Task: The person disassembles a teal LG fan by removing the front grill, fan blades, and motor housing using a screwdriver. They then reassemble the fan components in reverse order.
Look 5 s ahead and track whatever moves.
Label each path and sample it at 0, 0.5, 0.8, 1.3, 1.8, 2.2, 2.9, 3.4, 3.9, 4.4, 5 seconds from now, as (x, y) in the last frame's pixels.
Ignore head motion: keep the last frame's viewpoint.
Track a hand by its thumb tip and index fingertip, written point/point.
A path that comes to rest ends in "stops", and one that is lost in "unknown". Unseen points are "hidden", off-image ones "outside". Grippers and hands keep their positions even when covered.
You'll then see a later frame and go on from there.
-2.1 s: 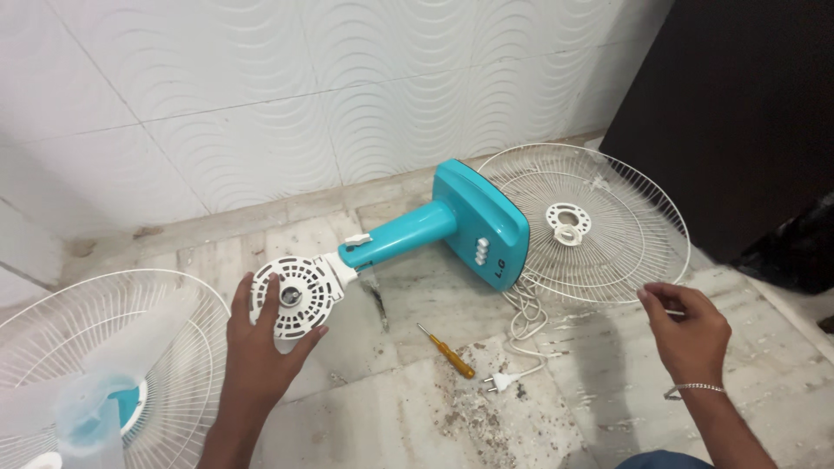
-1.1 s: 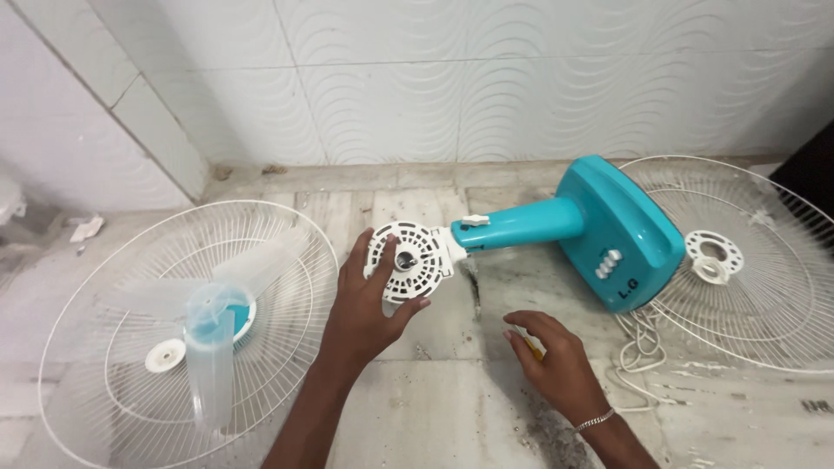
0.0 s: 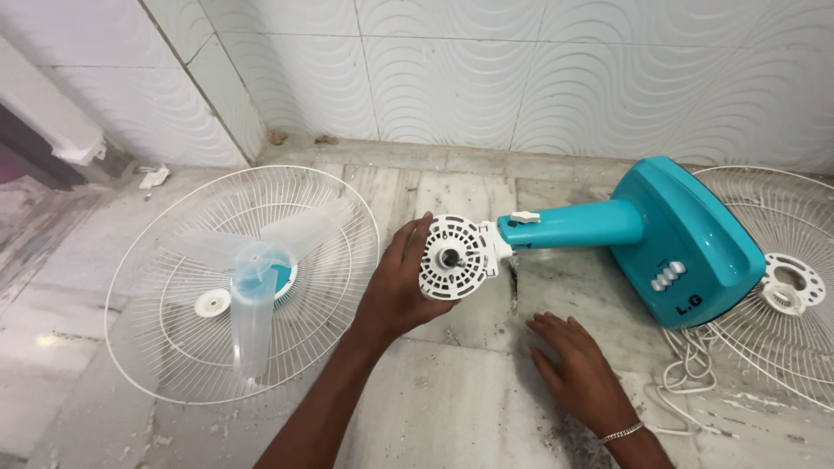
white perforated round motor cover: (452, 258) (451, 266) (453, 266) (438, 266) (435, 263) (448, 262) (450, 263) (447, 260) (454, 260) (458, 265) (462, 268)
yellow-handled screwdriver: (570, 355) (570, 355) (570, 355) hidden hidden hidden (562, 351) (571, 289) (573, 269) (550, 279) (543, 283)
left hand: (462, 295)/(429, 215) (458, 325)/(432, 226) (459, 327)/(431, 231) (448, 326)/(437, 232) (443, 314)/(425, 230) (463, 328)/(419, 223) (464, 310)/(424, 225) (469, 311)/(421, 222) (489, 302)/(443, 224) (486, 304)/(456, 228) (483, 294)/(465, 245)
right hand: (533, 353)/(530, 324) (537, 347)/(536, 318) (534, 337)/(539, 298) (446, 257)/(448, 248) (450, 248)/(444, 241) (487, 256)/(485, 234) (561, 373)/(576, 356) (586, 311)/(589, 299) (560, 272)/(561, 259) (548, 283)/(552, 268) (538, 289)/(542, 276)

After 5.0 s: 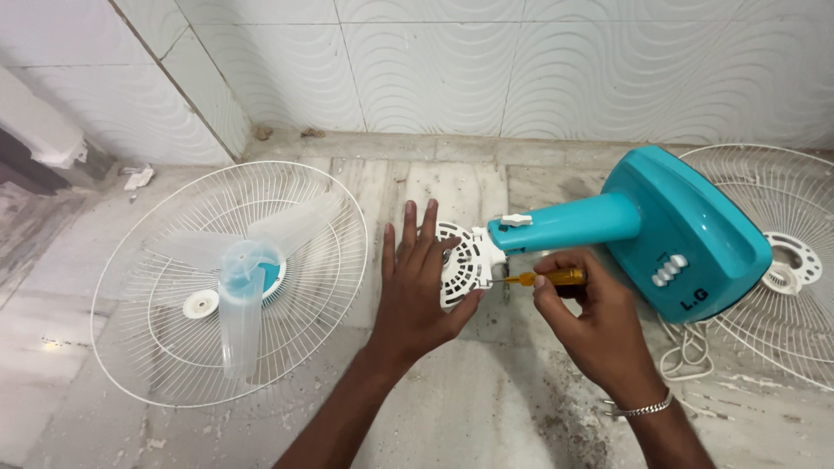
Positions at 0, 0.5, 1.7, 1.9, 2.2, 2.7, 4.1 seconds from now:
white perforated round motor cover: (456, 264) (457, 266) (453, 266) (455, 265) (455, 264) (455, 263) (467, 280)
yellow-handled screwdriver: (542, 278) (539, 272) (554, 276) (556, 274) (631, 250) (574, 256) (496, 235)
left hand: (479, 291)/(458, 241) (476, 294)/(460, 248) (476, 290)/(453, 238) (475, 288)/(452, 237) (479, 287)/(453, 234) (491, 298)/(451, 236) (465, 279)/(462, 227)
right hand: (537, 284)/(541, 270) (524, 277)/(533, 264) (556, 272)/(560, 266) (559, 270)/(563, 264) (640, 246)/(653, 236) (577, 261)/(588, 246) (503, 225)/(504, 219)

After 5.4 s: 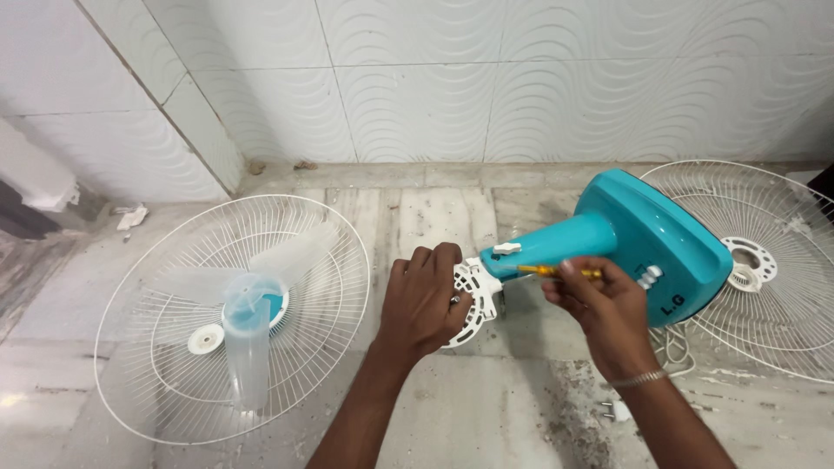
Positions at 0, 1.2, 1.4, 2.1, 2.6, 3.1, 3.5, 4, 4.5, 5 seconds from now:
white perforated round motor cover: (469, 300) (453, 283) (446, 280) (451, 280) (453, 283) (445, 289) (441, 289) stops
yellow-handled screwdriver: (550, 271) (586, 291) (595, 298) (576, 308) (531, 319) (470, 323) (458, 319) (462, 314) (484, 335) (498, 322)
left hand: (466, 296)/(456, 266) (480, 336)/(434, 238) (461, 377)/(402, 263) (465, 344)/(424, 252) (441, 347)/(430, 258) (441, 347)/(424, 266) (436, 348)/(428, 256) (437, 341)/(428, 255) (441, 335)/(426, 254) (443, 332)/(428, 256)
right hand: (572, 269)/(567, 267) (607, 291)/(599, 287) (619, 298)/(611, 293) (594, 307)/(588, 299) (539, 327)/(541, 308) (475, 327)/(485, 316) (458, 327)/(469, 308) (460, 321)/(467, 307) (485, 341)/(486, 333) (505, 326)/(509, 324)

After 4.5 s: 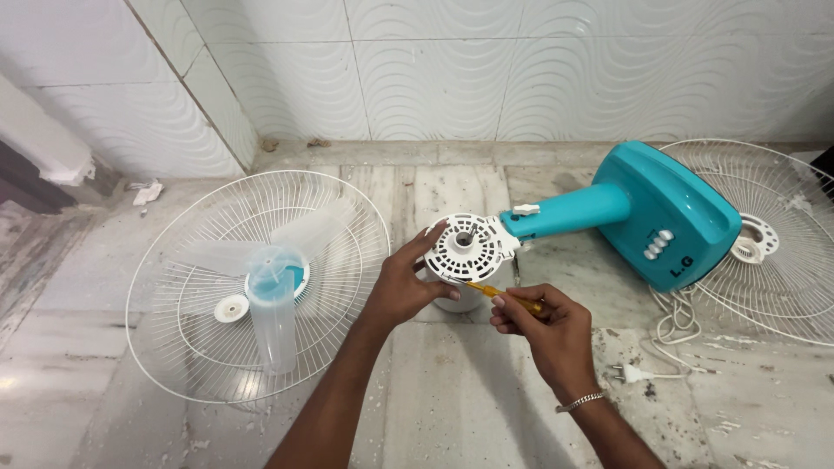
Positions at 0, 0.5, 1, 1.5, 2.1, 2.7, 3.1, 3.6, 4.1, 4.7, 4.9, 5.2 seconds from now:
yellow-handled screwdriver: (503, 296) (519, 280) (561, 255) (556, 241) (474, 193) (453, 193) (449, 188) (471, 196) (584, 238) (599, 256) (593, 244) (598, 240)
left hand: (460, 298)/(445, 220) (463, 295)/(447, 222) (463, 300)/(441, 219) (466, 294)/(432, 229) (479, 295)/(435, 233) (483, 298)/(431, 237) (481, 292)/(437, 238) (477, 290)/(439, 238) (474, 293)/(434, 239) (485, 306)/(431, 217) (488, 295)/(438, 221) (487, 300)/(437, 218)
right hand: (504, 301)/(505, 294) (527, 283)/(530, 283) (568, 258)/(560, 250) (563, 233)/(560, 232) (480, 190)/(483, 178) (441, 194)/(460, 192) (440, 175)/(457, 188) (481, 183)/(488, 196) (616, 224)/(598, 233) (626, 248)/(607, 252) (619, 238)/(603, 238) (624, 233)/(609, 235)

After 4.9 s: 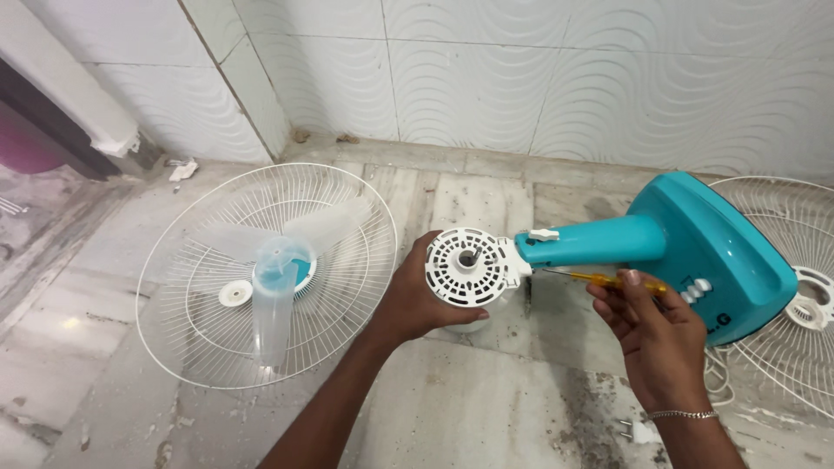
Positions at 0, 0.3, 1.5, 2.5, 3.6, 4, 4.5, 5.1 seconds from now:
white perforated round motor cover: (467, 267) (466, 266) (466, 266) (467, 266) (482, 260) (484, 264) (558, 311) (618, 298)
yellow-handled screwdriver: (605, 280) (611, 277) (603, 278) (572, 345) (588, 360) stops
left hand: (482, 318)/(443, 233) (482, 323)/(441, 230) (460, 321)/(460, 236) (479, 320)/(442, 234) (494, 320)/(450, 214) (507, 325)/(442, 217) (566, 375)/(516, 257) (562, 346)/(523, 238)
right hand: (636, 277)/(619, 274) (642, 272)/(627, 271) (631, 273)/(617, 274) (577, 358)/(587, 358) (575, 316)/(585, 311) (620, 331)/(626, 325) (647, 328)/(635, 300) (686, 322)/(681, 297)

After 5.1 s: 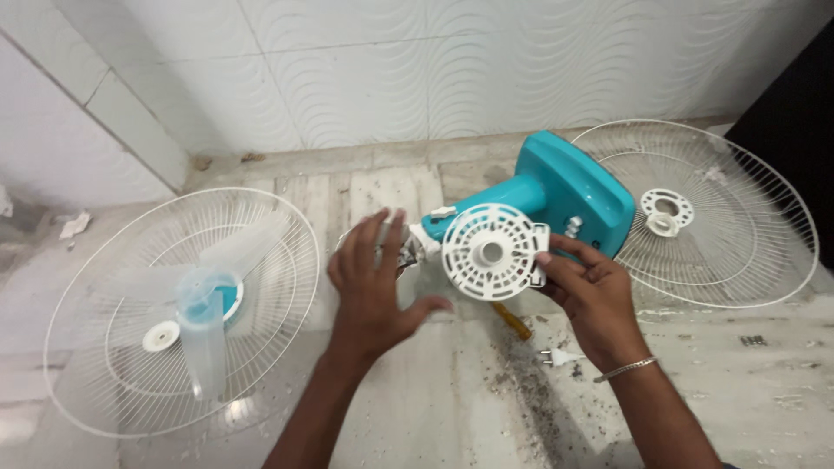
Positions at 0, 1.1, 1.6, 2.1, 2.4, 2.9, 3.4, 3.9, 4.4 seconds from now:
white perforated round motor cover: (491, 251) (758, 243) (745, 249) (734, 248) (734, 245) (726, 250) stops
left hand: (452, 304)/(397, 218) (390, 248)/(394, 226) (388, 250)/(394, 221) (390, 249)/(394, 219) (391, 249)/(396, 220) (394, 249)/(396, 222) (369, 257)/(353, 227) (327, 250)/(325, 257) (318, 249)/(362, 254)
right hand: (546, 258)/(545, 239) (779, 273)/(793, 277) (768, 266)/(786, 268) (758, 270)/(786, 264) (748, 253)/(770, 240) (646, 238)/(658, 218) (567, 261)/(577, 229) (490, 273)/(509, 232) (464, 289)/(480, 244)

